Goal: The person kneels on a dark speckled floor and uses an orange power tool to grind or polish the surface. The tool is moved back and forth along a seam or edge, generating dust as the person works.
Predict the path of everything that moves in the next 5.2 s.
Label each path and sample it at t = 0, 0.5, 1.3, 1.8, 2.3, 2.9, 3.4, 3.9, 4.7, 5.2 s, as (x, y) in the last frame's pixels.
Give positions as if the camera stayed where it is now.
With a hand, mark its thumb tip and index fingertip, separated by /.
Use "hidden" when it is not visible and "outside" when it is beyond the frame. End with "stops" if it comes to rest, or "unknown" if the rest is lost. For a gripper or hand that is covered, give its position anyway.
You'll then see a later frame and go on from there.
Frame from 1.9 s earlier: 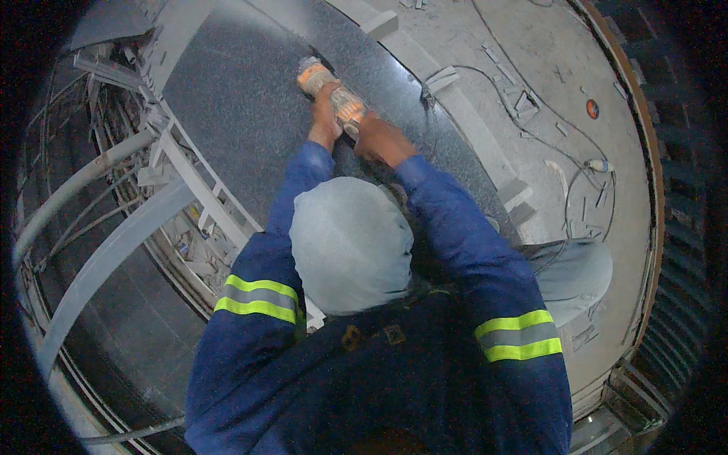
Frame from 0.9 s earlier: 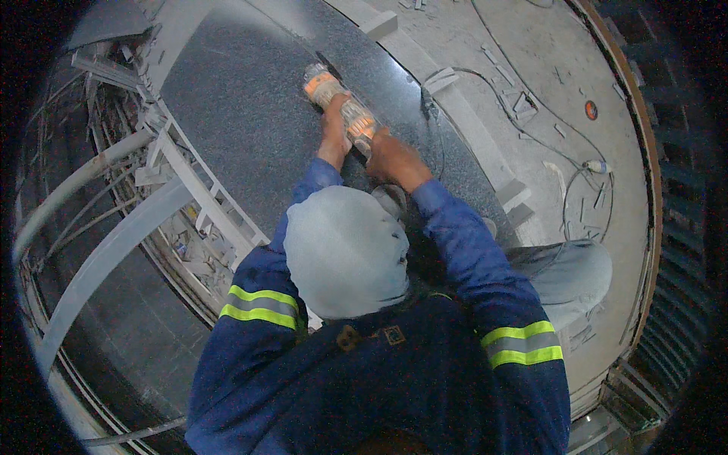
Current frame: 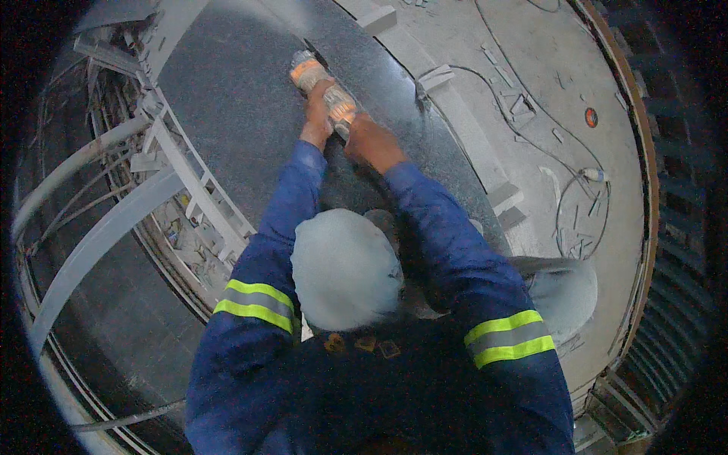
orange angle grinder: (325, 91) (331, 97) (330, 97) (332, 99) (322, 91) (323, 91) (334, 103) (333, 99) (339, 107) (327, 94)
left hand: (330, 81)/(336, 82) (336, 87)/(343, 88) (335, 85)/(341, 87) (334, 86)/(341, 89) (327, 78)/(335, 81) (327, 80)/(333, 81) (338, 91)/(344, 93) (334, 86)/(341, 88) (341, 94)/(348, 96) (331, 81)/(339, 84)
right hand: (352, 146)/(361, 127) (361, 155)/(370, 134) (359, 154)/(369, 133) (359, 159)/(370, 133) (350, 145)/(360, 121) (349, 144)/(359, 122) (363, 163)/(372, 137) (358, 156)/(368, 129) (366, 165)/(377, 139) (355, 149)/(364, 125)

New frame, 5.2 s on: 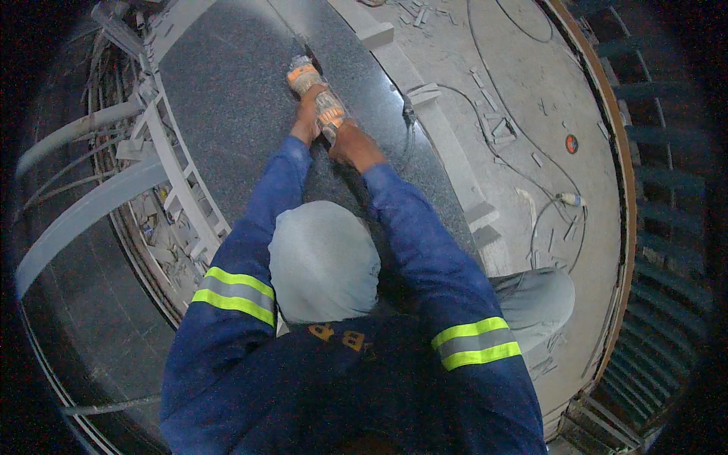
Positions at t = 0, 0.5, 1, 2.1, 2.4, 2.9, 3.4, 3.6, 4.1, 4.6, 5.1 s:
orange angle grinder: (318, 98) (322, 103) (328, 111) (320, 100) (329, 112) (322, 100) (321, 103) (323, 102) (326, 103) (332, 115) (329, 111)
left hand: (324, 86)/(331, 90) (329, 95)/(334, 97) (331, 103)/(337, 106) (325, 88)/(332, 93) (335, 104)/(340, 105) (328, 91)/(335, 95) (330, 94)/(335, 96) (331, 93)/(336, 95) (332, 95)/(337, 98) (335, 105)/(342, 110) (334, 107)/(342, 108)
right hand: (338, 154)/(349, 132) (343, 162)/(356, 142) (349, 172)/(362, 151) (338, 157)/(352, 136) (349, 175)/(362, 151) (342, 158)/(352, 136) (343, 158)/(354, 139) (345, 159)/(354, 137) (345, 160)/(356, 141) (353, 178)/(365, 156) (351, 170)/(362, 150)

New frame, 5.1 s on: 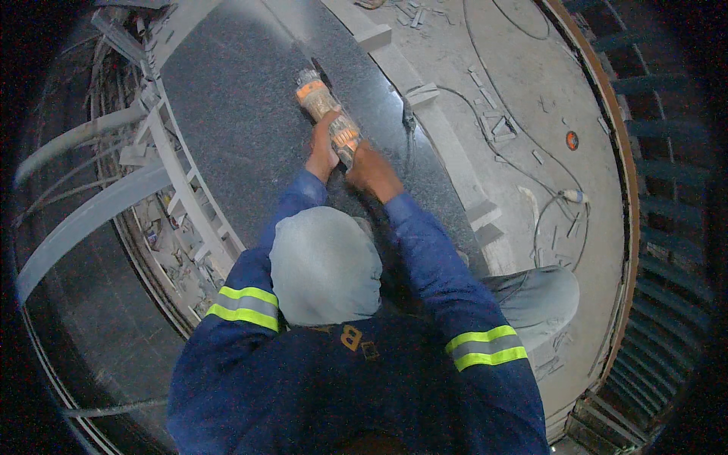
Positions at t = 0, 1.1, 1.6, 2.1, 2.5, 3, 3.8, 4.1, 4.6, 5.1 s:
orange angle grinder: (330, 115) (331, 116) (335, 123) (329, 114) (331, 116) (336, 126) (335, 129) (330, 111) (333, 119) (335, 123)
left hand: (335, 110)/(343, 111) (337, 111)/(341, 111) (342, 117)/(347, 118) (336, 107)/(341, 109) (338, 109)/(343, 112) (344, 119)/(348, 120) (343, 123)/(347, 124) (337, 106)/(342, 105) (340, 113)/(345, 114) (343, 118)/(348, 120)
right hand: (353, 173)/(363, 153) (350, 172)/(360, 153) (358, 180)/(365, 160) (350, 168)/(360, 149) (352, 172)/(363, 151) (357, 184)/(369, 165) (357, 189)/(369, 165) (350, 168)/(360, 147) (355, 174)/(365, 157) (358, 181)/(369, 159)

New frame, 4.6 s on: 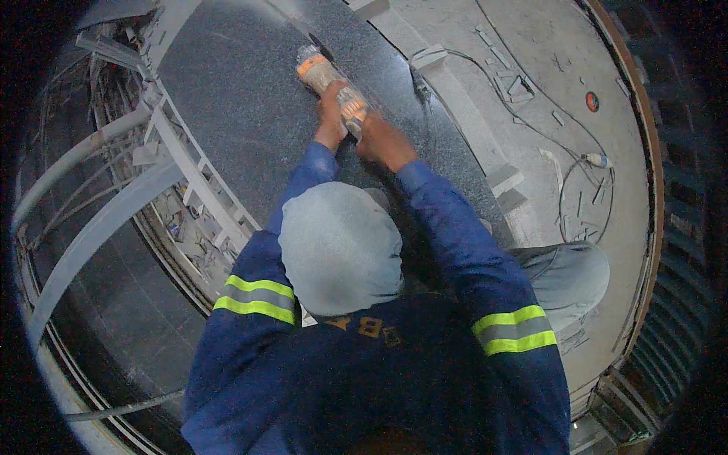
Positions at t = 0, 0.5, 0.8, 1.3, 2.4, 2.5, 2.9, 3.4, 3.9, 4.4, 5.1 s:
right hand: (363, 143)/(373, 124) (366, 149)/(377, 126) (364, 143)/(374, 121) (371, 152)/(382, 129) (358, 140)/(368, 119) (361, 142)/(372, 122) (358, 139)/(369, 117) (363, 147)/(375, 122) (357, 141)/(368, 115) (352, 134)/(361, 110) (351, 135)/(363, 110)

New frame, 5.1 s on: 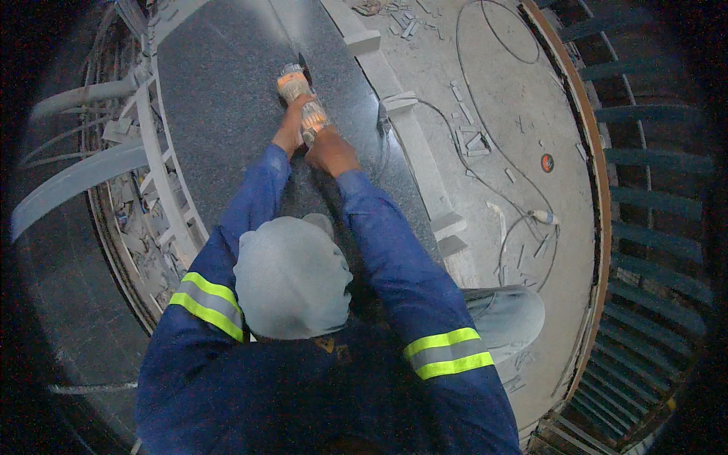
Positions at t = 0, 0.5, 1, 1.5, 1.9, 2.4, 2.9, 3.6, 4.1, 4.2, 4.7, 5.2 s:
orange angle grinder: (304, 104) (309, 112) (310, 115) (306, 106) (311, 112) (302, 108) (309, 109) stops
left hand: (314, 97)/(319, 100) (319, 107)/(323, 111) (320, 110)/(324, 114) (316, 100)/(319, 105) (322, 108)/(324, 114) (315, 104)/(317, 109) (318, 105)/(320, 109) (321, 106)/(321, 110) (324, 112)/(325, 116) (323, 109)/(324, 114) (322, 111)/(323, 117) (321, 105)/(324, 111)
right hand: (313, 158)/(330, 139) (320, 172)/(336, 151) (322, 172)/(338, 152) (316, 162)/(332, 145) (320, 172)/(334, 153) (313, 165)/(329, 149) (316, 163)/(331, 147) (320, 166)/(334, 149) (321, 174)/(340, 155) (321, 171)/(338, 152) (323, 178)/(338, 157) (320, 165)/(334, 150)

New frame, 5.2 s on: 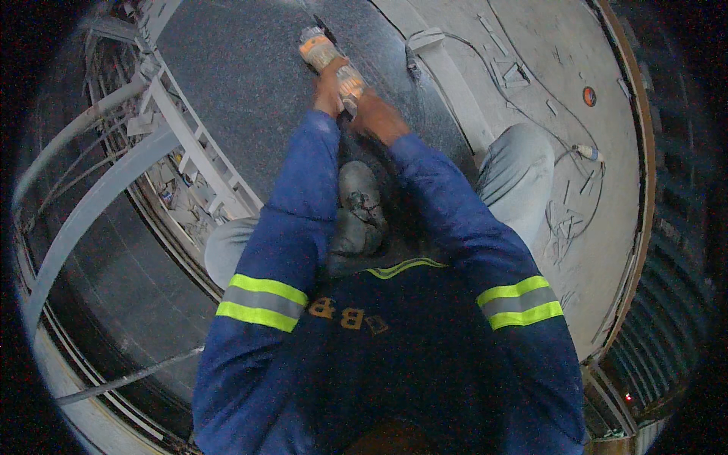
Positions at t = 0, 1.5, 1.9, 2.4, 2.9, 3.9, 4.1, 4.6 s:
right hand: (353, 118)/(364, 101) (358, 125)/(370, 105) (356, 122)/(367, 105) (360, 133)/(372, 114) (361, 135)/(371, 112) (359, 128)/(368, 112) (356, 124)/(364, 109) (362, 128)/(370, 111)

